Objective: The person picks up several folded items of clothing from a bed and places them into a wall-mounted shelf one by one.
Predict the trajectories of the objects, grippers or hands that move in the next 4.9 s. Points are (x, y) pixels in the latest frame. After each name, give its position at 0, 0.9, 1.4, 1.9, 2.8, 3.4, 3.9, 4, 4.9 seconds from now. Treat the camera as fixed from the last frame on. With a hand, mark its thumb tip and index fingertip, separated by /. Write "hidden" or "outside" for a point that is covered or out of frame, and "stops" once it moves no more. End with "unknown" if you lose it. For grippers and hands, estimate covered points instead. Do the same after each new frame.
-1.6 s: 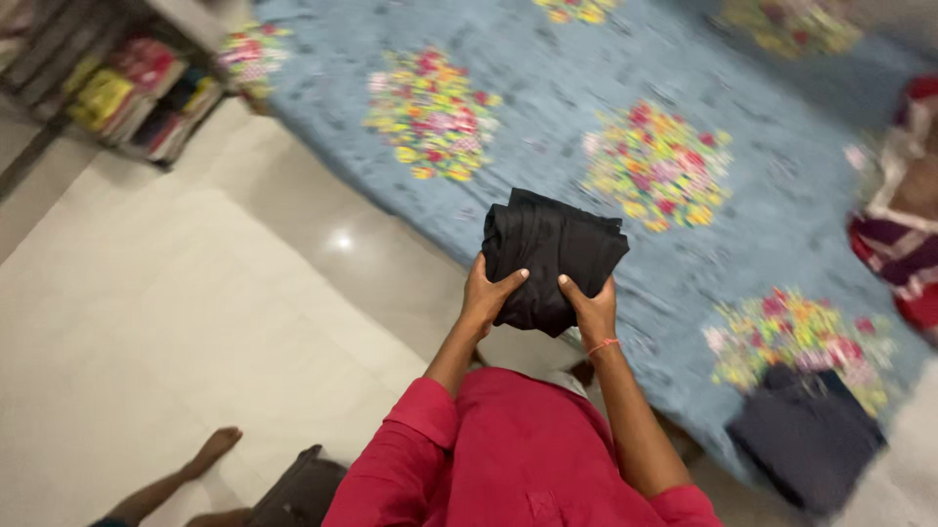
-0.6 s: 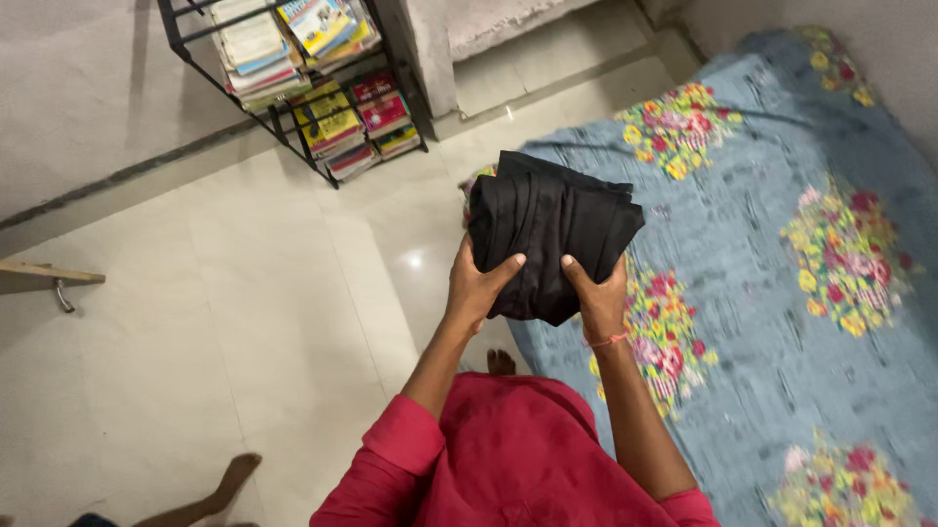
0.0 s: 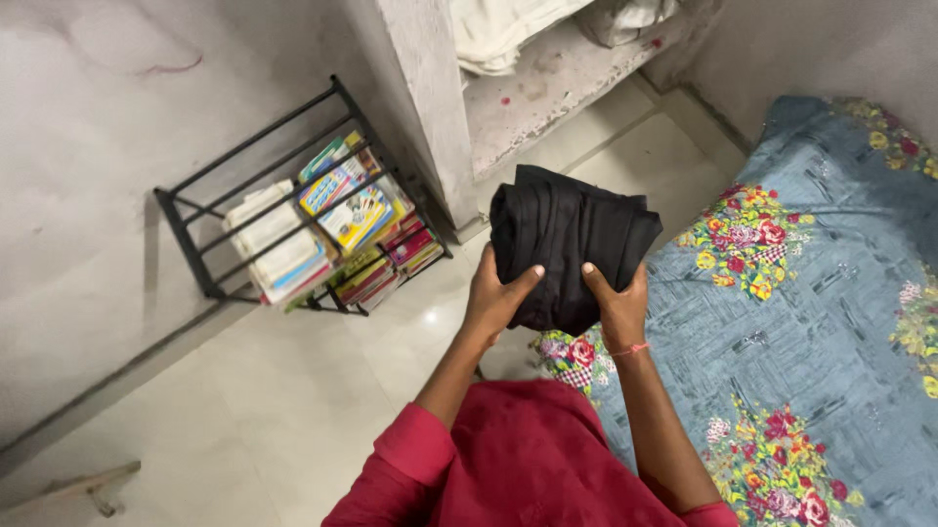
folded black garment: (569, 246) outside outside outside hidden hidden hidden hidden hidden
left hand: (542, 268)/(514, 231) outside (565, 22)/outside (577, 200)/(616, 140) outside outside outside outside outside
right hand: (590, 266)/(617, 237) outside (580, 20)/outside (589, 204)/(629, 179) outside outside outside outside outside

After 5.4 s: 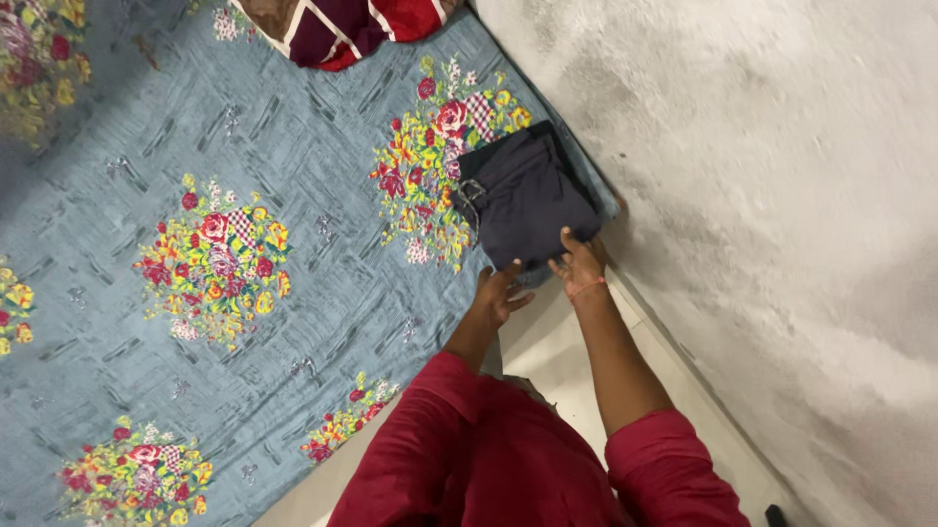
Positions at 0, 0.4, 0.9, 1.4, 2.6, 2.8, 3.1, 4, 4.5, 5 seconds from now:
folded navy-purple drawstring garment: (531, 205) (529, 203) (522, 302) (352, 502) outside outside outside outside outside outside
left hand: (519, 262)/(494, 264) (513, 243)/(512, 246) (494, 320)/(487, 307) (325, 523)/(310, 497) outside outside outside outside outside outside
right hand: (563, 232)/(581, 230) (561, 228)/(565, 229) (538, 317)/(538, 305) (385, 524)/(366, 502) outside outside outside outside outside outside

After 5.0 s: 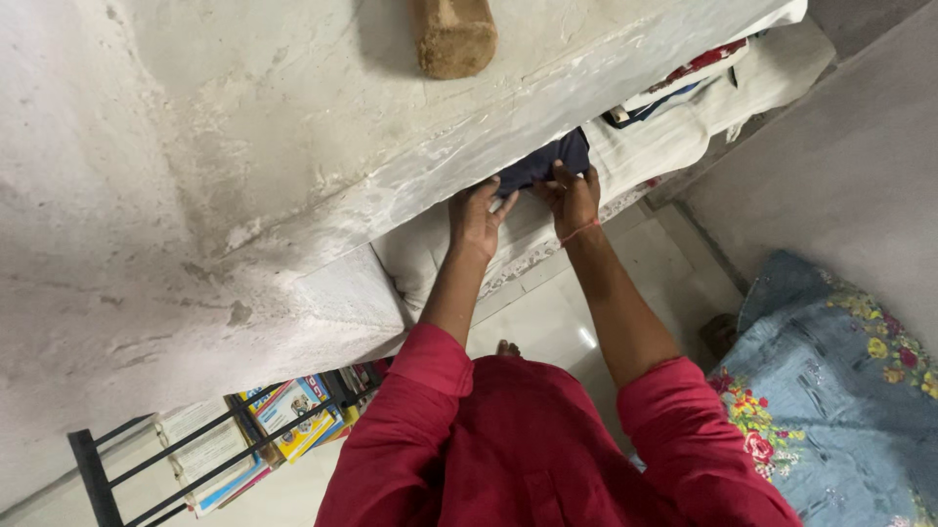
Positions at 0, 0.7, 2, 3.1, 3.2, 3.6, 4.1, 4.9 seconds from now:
folded navy-purple drawstring garment: (539, 164) (495, 157) (495, 157) hidden hidden hidden hidden hidden
left hand: (497, 182)/(491, 174) (521, 363)/(515, 310) outside outside outside outside outside outside
right hand: (558, 167)/(569, 158) (533, 353)/(568, 325) outside outside outside outside outside outside

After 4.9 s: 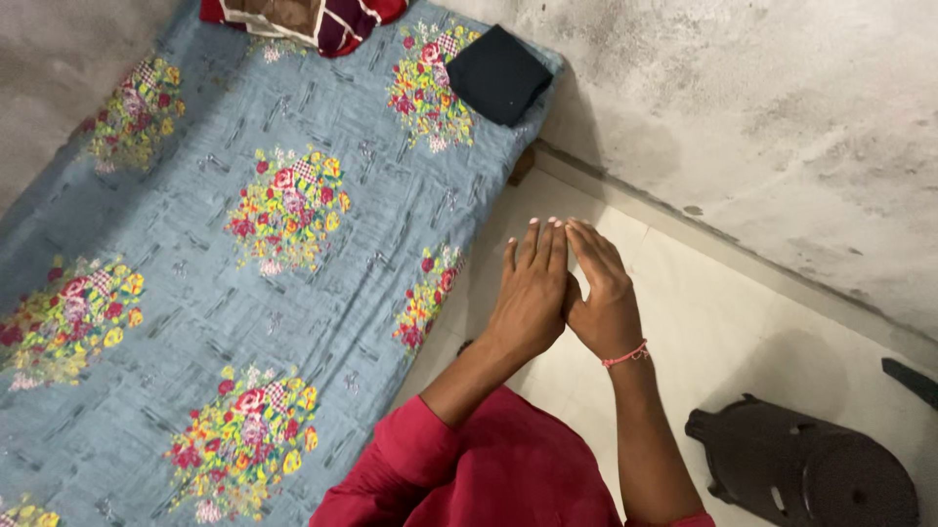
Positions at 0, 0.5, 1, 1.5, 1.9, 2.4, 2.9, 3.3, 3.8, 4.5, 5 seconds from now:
folded dark teal garment: (498, 75) (498, 75) (498, 75) (498, 75) (498, 75) (496, 93) (487, 94) (478, 116) (488, 176) (528, 377) outside
left hand: (558, 284)/(557, 226) (601, 180)/(597, 122) (586, 99)/(571, 45) (550, 42)/(533, 0) (537, 68)/(513, 42) (512, 98)/(492, 122) (461, 104)/(484, 107) (456, 104)/(461, 111) (499, 175)/(471, 183) (593, 415)/(541, 423) outside
right hand: (569, 277)/(568, 226) (611, 166)/(609, 113) (596, 82)/(584, 35) (555, 25)/outside (540, 41)/(533, 23) (529, 75)/(535, 68) (514, 58)/(493, 56) (522, 84)/(492, 81) (545, 127)/(494, 126) (566, 362)/(528, 367) outside

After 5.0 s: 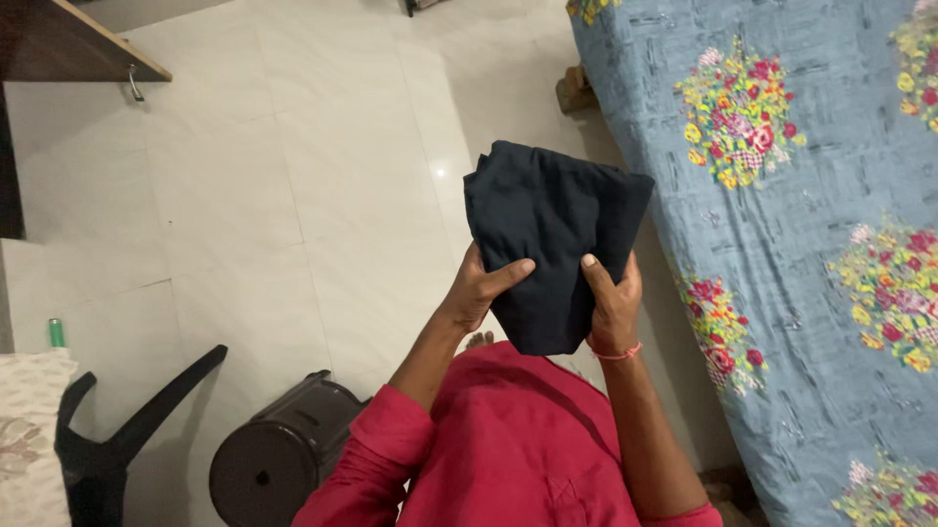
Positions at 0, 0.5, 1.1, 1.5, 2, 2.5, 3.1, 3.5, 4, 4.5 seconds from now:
folded dark teal garment: (551, 243) (520, 134) outside outside outside outside outside outside outside outside
left hand: (530, 266)/(522, 224) (503, 149)/(493, 120) outside outside outside outside outside outside outside outside
right hand: (589, 259)/(598, 228) (557, 141)/(561, 117) outside outside outside outside outside outside outside outside

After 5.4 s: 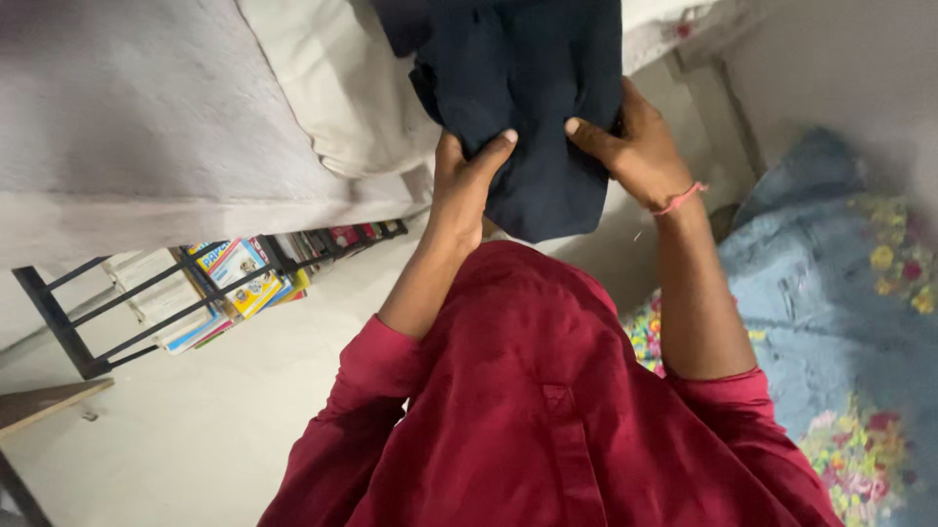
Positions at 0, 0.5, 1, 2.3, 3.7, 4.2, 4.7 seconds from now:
folded dark teal garment: (528, 105) outside (469, 25) outside hidden hidden hidden
left hand: (512, 135)/(495, 98) (423, 7)/outside (476, 208)/(412, 159) outside/(396, 37) unknown
right hand: (567, 124)/(579, 72) outside (465, 179)/(443, 130) outside unknown

